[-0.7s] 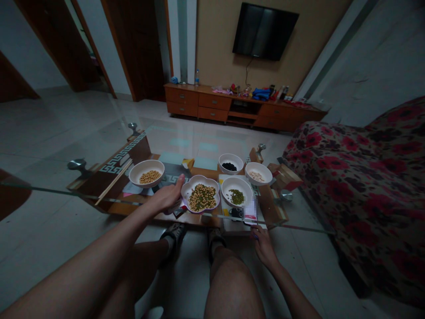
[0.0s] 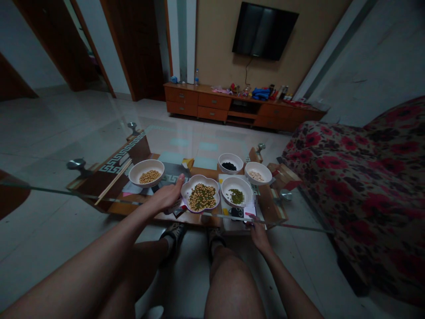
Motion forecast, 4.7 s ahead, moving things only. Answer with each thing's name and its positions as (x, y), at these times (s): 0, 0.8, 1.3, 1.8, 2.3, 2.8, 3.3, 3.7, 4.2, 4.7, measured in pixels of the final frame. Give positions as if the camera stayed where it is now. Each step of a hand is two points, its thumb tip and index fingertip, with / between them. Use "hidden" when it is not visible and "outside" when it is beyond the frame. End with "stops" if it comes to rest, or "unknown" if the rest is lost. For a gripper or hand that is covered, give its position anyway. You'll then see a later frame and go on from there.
right hand: (252, 227)/(246, 226) (247, 220)/(242, 219) (249, 221)/(245, 221) (252, 224)/(249, 221) (251, 224)/(248, 219) (254, 226)/(249, 224) (254, 219)/(250, 219) (252, 214)/(248, 214) (262, 237)/(256, 227) (257, 234)/(256, 225)

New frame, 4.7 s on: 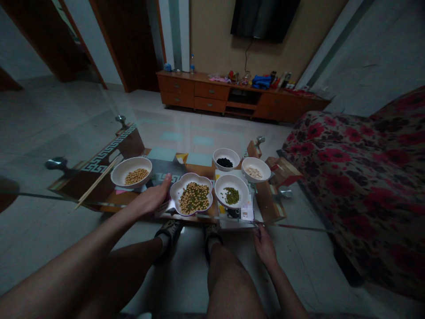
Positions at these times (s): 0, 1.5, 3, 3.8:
left hand: (173, 177)/(167, 205) (176, 177)/(172, 203) (177, 177)/(175, 193) (175, 176)/(173, 192)
right hand: (254, 231)/(253, 221) (250, 221)/(249, 211) (248, 232)/(245, 229) (242, 252)/(239, 246)

